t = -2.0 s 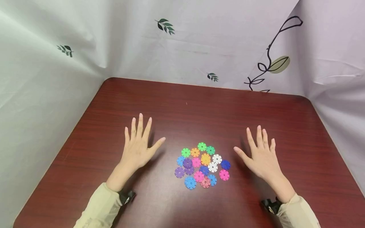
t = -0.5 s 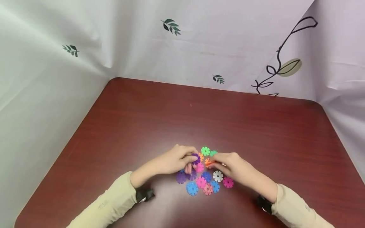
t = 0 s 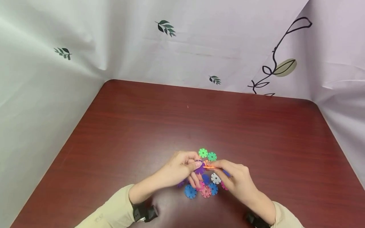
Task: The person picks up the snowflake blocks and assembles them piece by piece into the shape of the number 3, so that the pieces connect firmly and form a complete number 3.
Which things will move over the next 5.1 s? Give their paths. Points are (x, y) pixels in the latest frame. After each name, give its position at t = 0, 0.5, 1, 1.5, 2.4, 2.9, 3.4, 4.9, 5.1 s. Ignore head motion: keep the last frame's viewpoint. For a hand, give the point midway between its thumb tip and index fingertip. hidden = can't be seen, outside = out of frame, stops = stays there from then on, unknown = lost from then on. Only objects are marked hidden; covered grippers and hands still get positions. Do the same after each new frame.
purple snowflake block: (200, 167) (201, 162) (194, 158) (193, 159) (189, 159) (194, 163) (196, 162) (200, 165) (200, 164)
orange snowflake block: (209, 167) (211, 163) (205, 157) (202, 155) (202, 159) (205, 163) (205, 164) (210, 160) (209, 162)
yellow snowflake block: hidden hidden (205, 163) (204, 162) (214, 163) (217, 165) (217, 164) (221, 161) (221, 161)
left hand: (201, 169) (206, 161) (200, 159) (196, 153) (199, 163) (204, 168) (203, 163) (208, 162) (208, 164)
right hand: (209, 170) (208, 166) (208, 169) (203, 166) (213, 163) (216, 164) (215, 164) (218, 159) (216, 160)

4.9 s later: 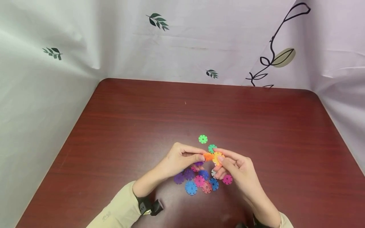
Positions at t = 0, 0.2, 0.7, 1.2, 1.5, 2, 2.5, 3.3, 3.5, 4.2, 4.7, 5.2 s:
purple snowflake block: (198, 162) (198, 162) (202, 155) (194, 160) (194, 165) (196, 165) (188, 164) (197, 162) (190, 166) (186, 157) (185, 159) (189, 167)
orange snowflake block: (208, 157) (208, 158) (209, 158) (201, 162) (202, 166) (205, 168) (201, 161) (205, 158) (196, 156) (193, 152) (193, 154) (196, 159)
yellow snowflake block: (218, 158) (217, 159) (219, 158) (210, 162) (210, 165) (214, 166) (214, 163) (214, 159) (207, 162) (200, 148) (199, 149) (204, 155)
pink snowflake block: (228, 180) (228, 180) (228, 180) (228, 180) (228, 180) (228, 180) (228, 180) (228, 180) (228, 180) (228, 180) (225, 182) (220, 158)
left hand: (205, 159) (206, 162) (207, 155) (204, 149) (204, 157) (207, 175) (204, 170) (211, 161) (205, 162) (196, 146) (200, 150) (204, 158)
right hand: (215, 156) (214, 157) (216, 157) (209, 161) (210, 163) (214, 166) unknown

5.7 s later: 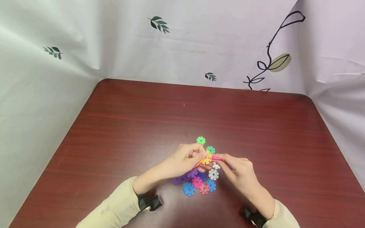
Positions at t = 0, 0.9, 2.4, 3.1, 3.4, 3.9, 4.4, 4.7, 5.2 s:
purple snowflake block: (192, 172) (183, 169) (186, 171) (176, 168) (177, 171) (181, 176) (180, 177) (180, 178) (183, 179)
orange snowflake block: (199, 163) hidden (190, 164) (180, 162) (180, 164) (182, 167) (182, 169) (182, 171) (185, 172)
yellow snowflake block: (206, 158) (194, 152) (198, 159) (188, 157) (186, 157) (186, 159) (187, 161) (186, 163) (190, 164)
pink snowflake block: (217, 158) (205, 152) (208, 156) (197, 155) (195, 152) (192, 153) (195, 156) (194, 156) (198, 156)
dark blue snowflake block: (227, 169) (229, 167) (215, 158) (205, 154) (203, 151) (201, 149) (203, 153) (203, 153) (207, 154)
light blue snowflake block: (212, 186) (212, 186) (212, 186) (212, 186) (212, 186) (211, 183) (212, 184) (220, 163) (218, 159)
left hand: (206, 161) (205, 155) (209, 156) (200, 156) (198, 152) (199, 152) (201, 157) (200, 157) (204, 158)
right hand: (213, 162) (227, 170) (214, 154) unknown

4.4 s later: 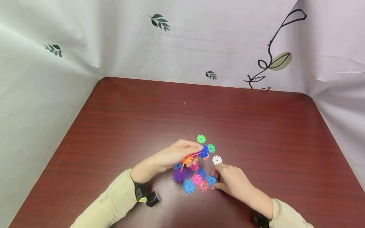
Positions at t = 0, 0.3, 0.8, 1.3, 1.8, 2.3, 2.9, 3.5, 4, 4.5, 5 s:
purple snowflake block: (181, 175) (180, 176) (183, 177) (183, 177) (186, 178) (175, 176) (175, 172) (173, 172) (176, 173) stops
orange snowflake block: (182, 167) (182, 169) (185, 170) (185, 171) (189, 170) (178, 168) (177, 165) (175, 165) (178, 166) stops
yellow snowflake block: (188, 160) (186, 161) (190, 162) (191, 162) (194, 163) (186, 162) (186, 157) (183, 158) hidden hidden hidden
dark blue snowflake block: (204, 151) (203, 151) (207, 152) (208, 153) (211, 152) (203, 154) (198, 146) (196, 147) (200, 149) (202, 150) (204, 152)
light blue snowflake block: (212, 182) (220, 161) (218, 157) (219, 158) (218, 156) (210, 160) (205, 150) (204, 152) (210, 156) (211, 156) (212, 160)
red snowflake block: (204, 186) (204, 186) (204, 186) (204, 186) (204, 186) (204, 186) (204, 186) (207, 186) (217, 165) (216, 164) (216, 168)
left hand: (201, 155) (201, 155) (205, 157) (206, 157) (209, 156) (205, 160) (200, 151) (201, 152) (204, 155) (206, 157) (207, 160)
right hand: (210, 185) (211, 168) (215, 162) (215, 164) (213, 163) (207, 166) (205, 190) (205, 188) (215, 163) (214, 162) (213, 164)

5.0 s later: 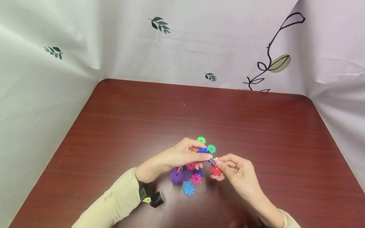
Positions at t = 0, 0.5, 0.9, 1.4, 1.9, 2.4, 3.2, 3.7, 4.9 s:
purple snowflake block: (177, 175) (182, 151) (179, 150) (171, 157) (160, 146) (159, 153) (161, 170) (163, 175) (175, 180)
orange snowflake block: (180, 169) (188, 147) (184, 146) (177, 152) (167, 140) (166, 147) (164, 162) (165, 166) (175, 170)
yellow snowflake block: hidden (196, 141) (192, 140) (184, 143) (177, 132) (176, 138) (169, 150) (168, 153) (176, 157)
pink snowflake block: hidden (206, 143) (202, 141) (195, 143) (188, 134) (187, 138) (180, 145) (179, 148) (185, 149)
dark blue snowflake block: (204, 153) (215, 145) (211, 142) (204, 143) (197, 137) (196, 140) (188, 141) (187, 144) (193, 143)
light blue snowflake block: (213, 161) (220, 153) (217, 151) (210, 151) (203, 147) (203, 149) (198, 146) (198, 147) (204, 144)
red snowflake block: (217, 170) (222, 161) (220, 157) (213, 158) (206, 157) (204, 158) (206, 152) (205, 153) (213, 147)
pink snowflake block: (197, 179) (197, 179) (197, 179) (197, 179) (197, 179) (196, 181) (201, 176) (213, 174) (220, 156)
left hand: (207, 162) (198, 135) (189, 136) (209, 152) (209, 155) (208, 156) (204, 152) (202, 153) (211, 148)
right hand: (214, 166) (222, 157) (219, 157) (217, 157) (199, 176) (192, 179) (195, 182) (206, 176) (216, 162)

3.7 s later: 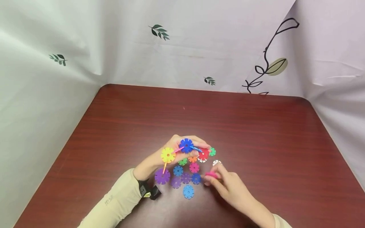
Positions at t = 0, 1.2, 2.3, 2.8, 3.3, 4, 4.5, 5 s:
purple snowflake block: (163, 176) (175, 181) (169, 185) (168, 185) (168, 183) (167, 182) (167, 178) (162, 169)
orange snowflake block: (165, 167) (175, 171) (170, 175) (169, 176) (168, 174) (168, 173) (168, 170) (163, 164)
yellow snowflake block: (168, 155) (176, 158) (170, 163) (169, 164) (168, 162) (168, 161) (169, 157) (165, 152)
red snowflake block: (204, 154) (211, 149) (203, 154) (203, 152) (204, 150) (204, 152) (205, 149) (204, 152)
pink snowflake block: (212, 175) (218, 157) (208, 159) (209, 159) (209, 157) (210, 157) (210, 158) (207, 162)
white snowflake block: (217, 164) (217, 164) (217, 164) (214, 170) (214, 169) (216, 167) (213, 165) (208, 169)
left hand: (201, 155) (210, 149) (203, 160) (202, 159) (204, 158) (207, 158) (208, 149) (208, 163)
right hand: (206, 177) (214, 163) (218, 168) (212, 174) (213, 171) (221, 163) (220, 163) (214, 169)

